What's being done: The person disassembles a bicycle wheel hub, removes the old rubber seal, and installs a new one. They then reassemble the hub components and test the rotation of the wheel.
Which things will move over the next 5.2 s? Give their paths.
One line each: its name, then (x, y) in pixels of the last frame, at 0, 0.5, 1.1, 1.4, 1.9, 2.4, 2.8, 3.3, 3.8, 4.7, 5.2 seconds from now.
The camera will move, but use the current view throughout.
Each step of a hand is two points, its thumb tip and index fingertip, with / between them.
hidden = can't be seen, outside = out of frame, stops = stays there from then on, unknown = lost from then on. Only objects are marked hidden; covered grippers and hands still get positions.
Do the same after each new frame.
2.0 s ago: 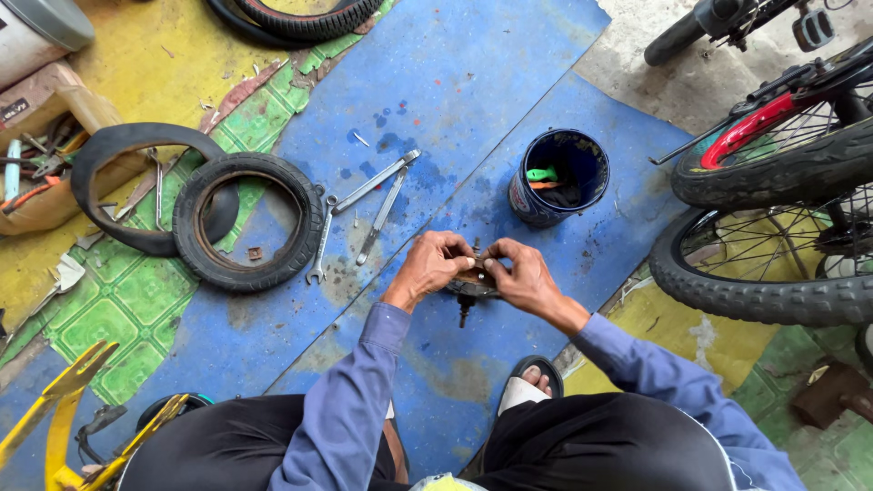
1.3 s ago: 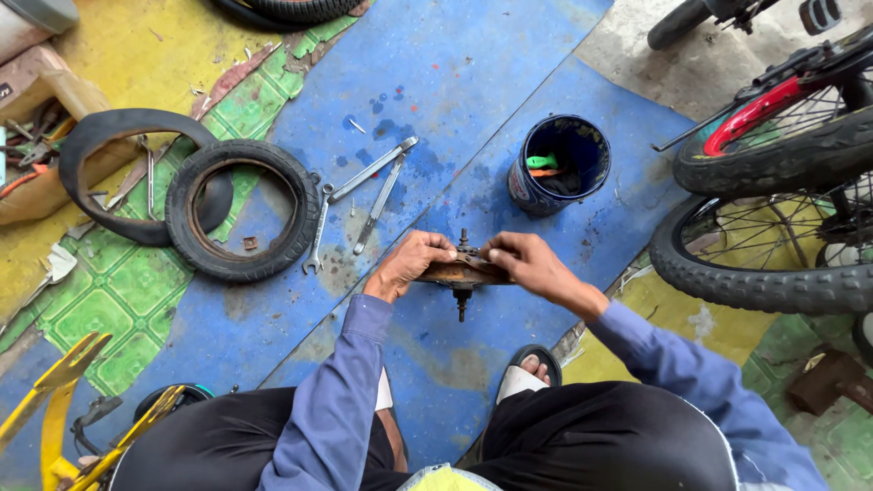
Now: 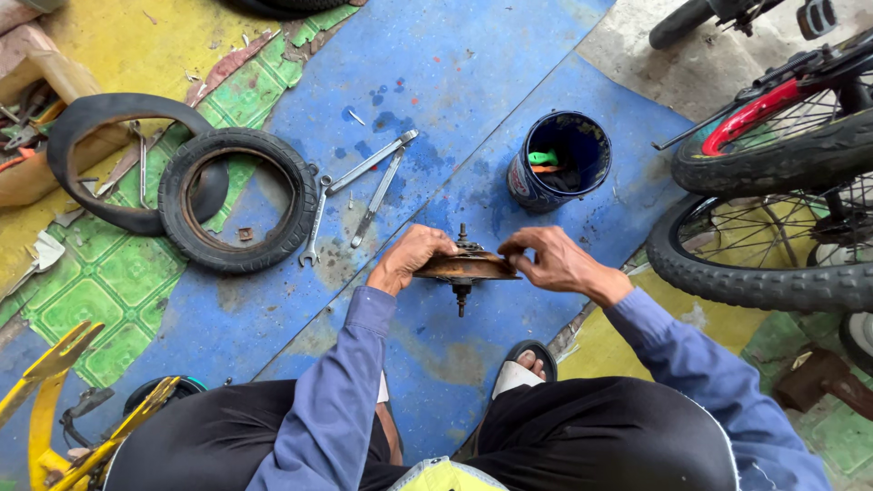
small rusty spoked wheel: (462, 267) (489, 253) (503, 272) (490, 295) (503, 294) (534, 281) (530, 269) (563, 235) (551, 253) (448, 250) (353, 306)
brown rubber rim strip: hidden hidden (504, 259) (504, 272) (504, 275) (511, 263) (508, 262) (515, 262) (521, 261) (519, 237) (391, 189)
left hand: (456, 247)/(456, 251) (481, 234)/(481, 239) (495, 253)/(494, 257) (479, 276)/(477, 279) (490, 275)/(489, 281) (522, 259)/(513, 269) (512, 235)/(501, 241) (579, 244)/(562, 241) (537, 229)/(534, 230) (468, 239)/(460, 237) (395, 294)/(383, 292)
right hand: (509, 260)/(500, 252) (528, 251)/(524, 244) (544, 255)/(537, 253) (539, 288)/(530, 282) (548, 296)/(549, 290) (566, 271)/(566, 268) (560, 268)/(559, 271) (562, 261)/(558, 261) (594, 255)/(591, 250) (560, 233)/(558, 221) (269, 288)/(270, 281)

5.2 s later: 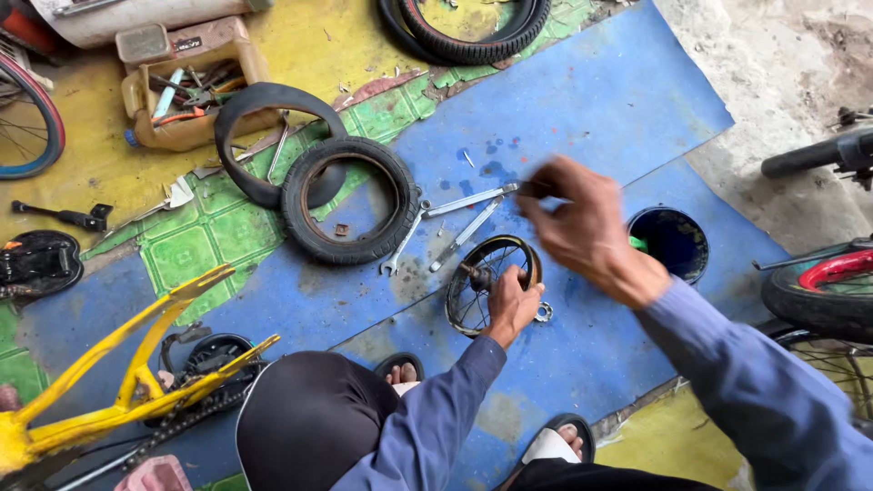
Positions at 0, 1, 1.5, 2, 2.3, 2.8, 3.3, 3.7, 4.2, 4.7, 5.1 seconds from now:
small rusty spoked wheel: (491, 285) (655, 207) (647, 213) (634, 242) (625, 248) (626, 253) (623, 258) (611, 267) (617, 256) (619, 255) (613, 260)
brown rubber rim strip: (535, 188) (374, 181) stops
left hand: (546, 285)/(530, 280) (649, 217)/(643, 220) (636, 227)/(632, 230) (630, 220)/(628, 229) (620, 233)/(621, 246) (622, 240)/(624, 250) (616, 236)/(617, 252) (598, 232)/(597, 252) (608, 240)/(617, 250) (611, 246)/(618, 258) (604, 248)/(605, 256)
right hand: (517, 193)/(525, 184) (655, 270)/(649, 255) (680, 215)/(670, 214) (638, 262)/(628, 257) (632, 275)/(623, 267) (628, 286)/(619, 278) (622, 297)/(612, 281) (618, 311)/(611, 301) (614, 315)/(607, 294) (613, 307)/(610, 297) (610, 314)/(606, 305)

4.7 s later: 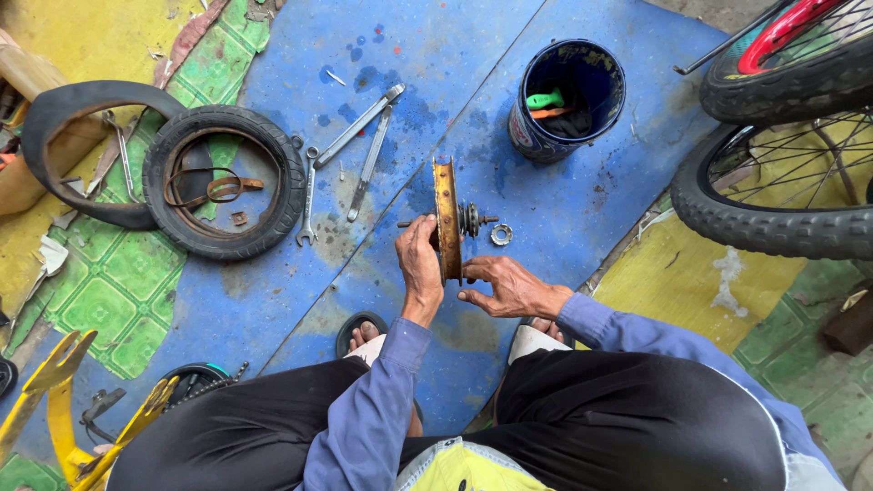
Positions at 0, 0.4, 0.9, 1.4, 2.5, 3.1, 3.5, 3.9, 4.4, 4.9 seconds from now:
small rusty spoked wheel: (447, 222) (447, 229) (444, 238) (443, 242) (447, 268) (448, 270) (458, 268) (460, 225) (468, 211) (467, 215)
left hand: (427, 218)/(443, 230) (425, 220)/(432, 229) (425, 215)/(436, 232) (425, 221)/(426, 242) (431, 230)/(434, 258) (427, 221)/(428, 263) (447, 224)/(451, 253) (447, 222)/(452, 236) (450, 212)/(457, 217) (451, 216)/(458, 222)
right hand: (459, 298)/(461, 278) (463, 304)/(462, 288) (461, 311)/(461, 298) (477, 284)/(464, 273) (466, 267)/(466, 266) (504, 256)/(505, 235) (473, 244)/(466, 236) (474, 237)/(470, 229) (476, 230)/(474, 220) (481, 212)/(475, 200)

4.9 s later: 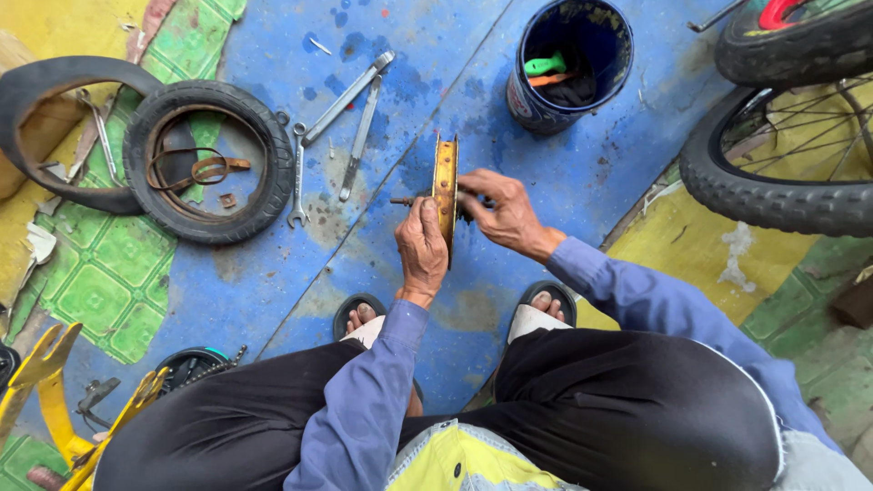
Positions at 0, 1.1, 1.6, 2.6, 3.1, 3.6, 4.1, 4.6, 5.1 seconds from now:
small rusty spoked wheel: (445, 200) (449, 210) (416, 207) (409, 207) (420, 171) (426, 188) (428, 181) (416, 183) (406, 182)
left hand: (426, 203)/(436, 209) (448, 201)/(444, 214) (382, 188)/(386, 200) (407, 187)/(380, 185) (352, 158)/(364, 164) (357, 180)/(369, 192) (357, 180)/(342, 167) (417, 202)/(389, 175) (397, 151)/(377, 135)
right hand: (461, 197)/(454, 184) (456, 213)/(454, 208) (441, 200)/(437, 179) (429, 189)/(437, 167) (495, 117)/(467, 149) (487, 124)/(481, 164) (467, 153)/(483, 158) (440, 186)/(438, 168) (450, 175)/(446, 172)

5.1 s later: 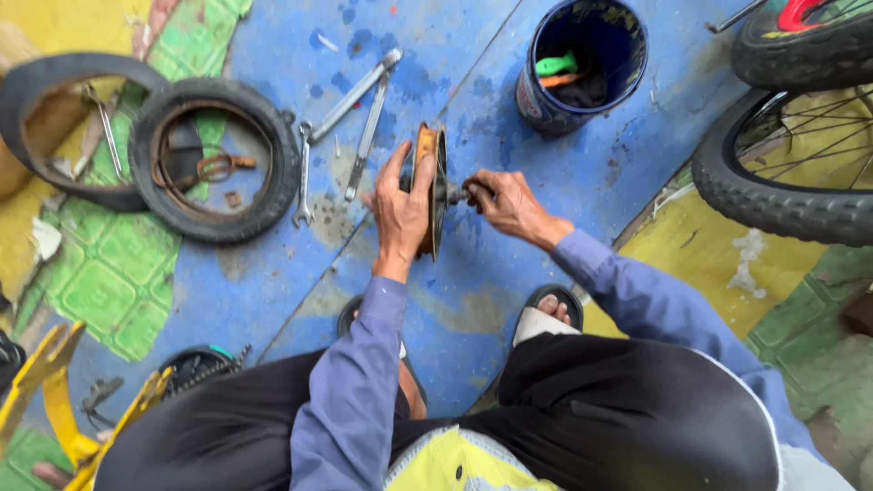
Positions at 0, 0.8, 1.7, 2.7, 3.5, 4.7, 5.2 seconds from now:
small rusty spoked wheel: (431, 192) (454, 154) (456, 158) (455, 162) (459, 165) (447, 171) (449, 171)
silver metal lock ring: hidden hidden hidden hidden hidden (522, 200) (497, 158)
left hand: (425, 164)/(405, 147) (447, 122)/(432, 104) (448, 124)/(434, 105) (452, 131)/(438, 109) (457, 137)/(444, 116) (416, 156)/(419, 160) (418, 173)/(419, 170)
right hand: (473, 185)/(469, 181) (486, 158)/(484, 153) (486, 164)/(485, 159) (475, 173)/(474, 156) (479, 176)/(478, 159) (524, 212)/(528, 187) (499, 167)/(504, 161)

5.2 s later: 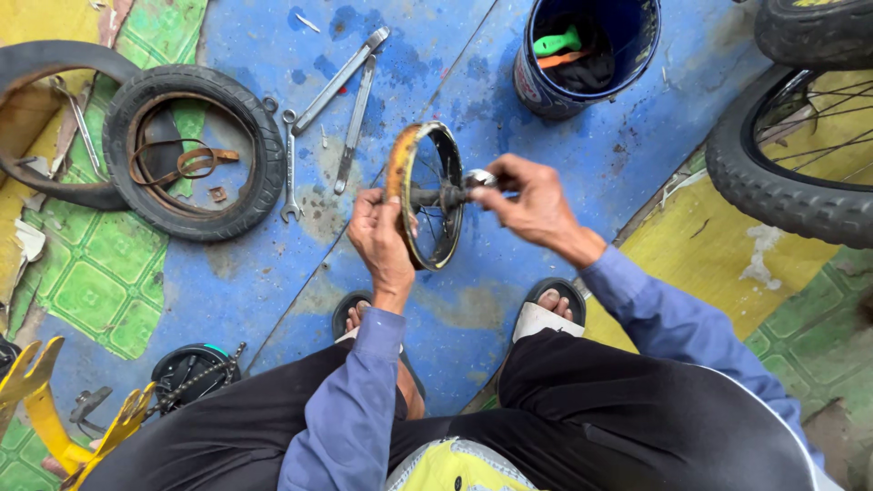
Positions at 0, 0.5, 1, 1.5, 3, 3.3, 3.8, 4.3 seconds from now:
small rusty spoked wheel: (426, 196) (429, 190) (428, 169) (441, 158) (464, 173) (473, 180) (473, 184) (471, 189)
silver metal lock ring: (479, 181) (436, 195) (425, 170) (428, 157) (473, 187) (484, 193) (484, 192) (483, 199)
left hand: (391, 199)/(392, 196) (396, 195)/(400, 194) (377, 175)/(383, 165) (391, 170)/(395, 161) (440, 180)/(454, 178) (450, 182)/(461, 178) (450, 185)/(461, 183) (442, 191)/(454, 191)
right hand: (481, 191)/(487, 183) (437, 212)/(434, 182) (427, 189)/(438, 171) (425, 179)/(437, 159) (474, 198)/(467, 166) (483, 203)/(478, 169) (480, 206)/(482, 170) (481, 215)/(480, 182)

